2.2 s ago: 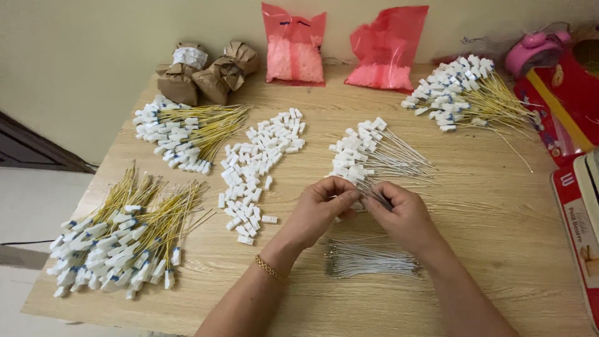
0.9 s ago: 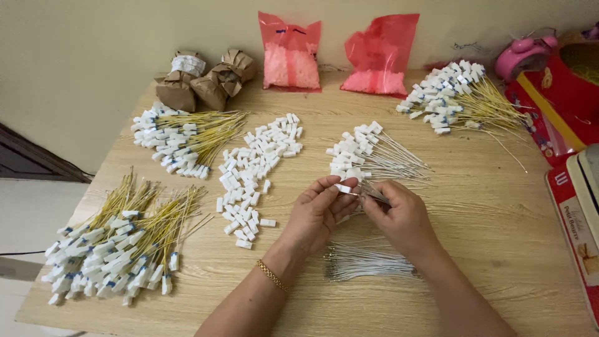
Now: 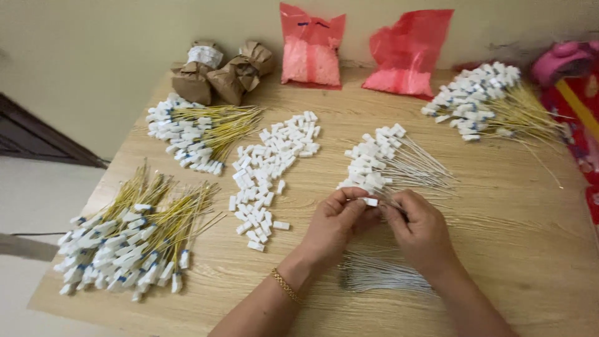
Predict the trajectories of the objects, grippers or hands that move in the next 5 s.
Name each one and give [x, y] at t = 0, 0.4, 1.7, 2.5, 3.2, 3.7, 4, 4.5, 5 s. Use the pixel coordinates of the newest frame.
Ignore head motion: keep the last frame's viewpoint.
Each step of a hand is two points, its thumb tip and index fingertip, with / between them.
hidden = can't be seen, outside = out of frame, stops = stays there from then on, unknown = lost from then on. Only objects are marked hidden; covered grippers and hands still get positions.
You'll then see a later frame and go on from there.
white plastic connector: hidden hidden hidden hidden hidden [367, 192] [368, 193] [370, 196] [379, 200]
left hand: [360, 204]/[361, 195] [362, 204]/[365, 193] [379, 198]/[381, 194] [374, 199]/[378, 202] [368, 196]/[373, 201] [357, 186]/[361, 182] [357, 186]/[358, 184] [361, 187]/[358, 187] [375, 195]/[368, 191]

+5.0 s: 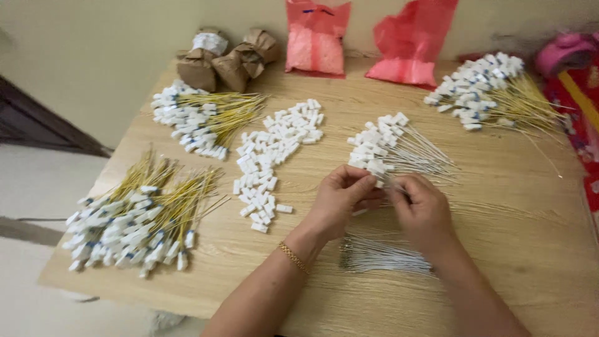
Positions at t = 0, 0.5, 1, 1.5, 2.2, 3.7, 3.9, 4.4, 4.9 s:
small bunch of white wires with metal tips: [400, 190] [401, 178] [393, 185] [400, 192] [399, 191] [391, 181] [399, 178] [391, 182] [389, 175]
pile of loose white plastic connectors: [272, 152] [272, 152] [272, 152] [272, 152] [272, 152] [265, 154] [272, 148] [279, 140] [283, 135]
left hand: [374, 178]/[368, 175] [281, 216]/[280, 211] [349, 182]/[359, 176] [351, 169]/[364, 177] [352, 168]/[359, 179] [291, 218]/[262, 179] [304, 195]/[282, 161] [326, 172]/[321, 150] [335, 151]/[330, 148]
right hand: [390, 189]/[388, 191] [396, 184]/[400, 171] [392, 190]/[386, 193] [385, 195]/[389, 195] [387, 193]/[384, 196] [395, 190]/[391, 175] [399, 185]/[393, 173] [379, 190]/[374, 183] [377, 178]/[374, 178]

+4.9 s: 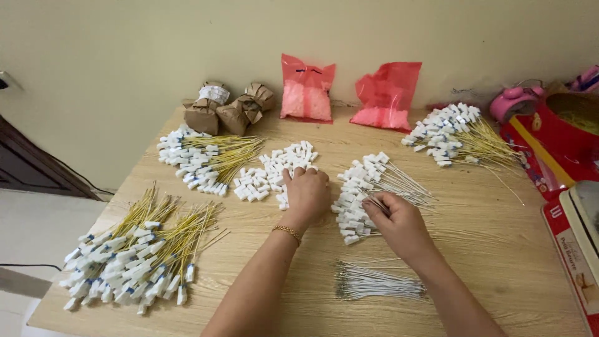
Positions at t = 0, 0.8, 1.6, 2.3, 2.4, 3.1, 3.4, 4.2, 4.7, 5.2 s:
small bunch of white wires with metal tips: [378, 204] [374, 203] [375, 207] [374, 204] [375, 204] [391, 208] [387, 211] [385, 204] [381, 214] [379, 217]
left hand: [328, 186]/[324, 183] [348, 198]/[348, 186] [353, 203]/[353, 193] [325, 187]/[323, 174] [325, 190]/[320, 180] [313, 188]/[311, 184] [315, 203]/[310, 194] [310, 196]/[301, 193] [353, 205]/[356, 201] [352, 208]/[356, 208]
right hand: [367, 208]/[364, 207] [368, 208]/[369, 206] [366, 211]/[367, 211] [372, 207]/[370, 204] [378, 206]/[372, 203] [376, 211]/[375, 205] [376, 214]/[375, 208] [380, 207]/[377, 204] [369, 217]/[369, 214] [368, 218]/[366, 216]

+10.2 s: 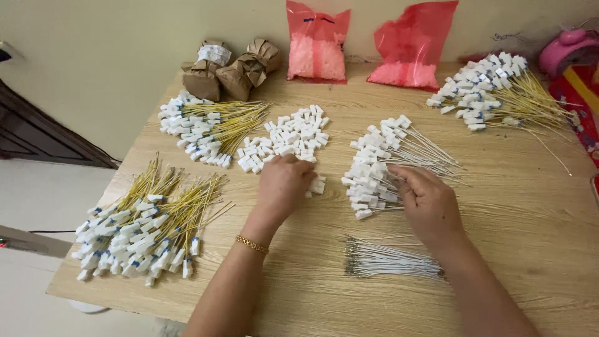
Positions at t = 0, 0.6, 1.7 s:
left hand: [314, 174]/[312, 167] [318, 187]/[317, 180] [360, 188]/[364, 181]
right hand: [397, 181]/[388, 169] [384, 189]/[382, 184] [385, 196]/[384, 187]

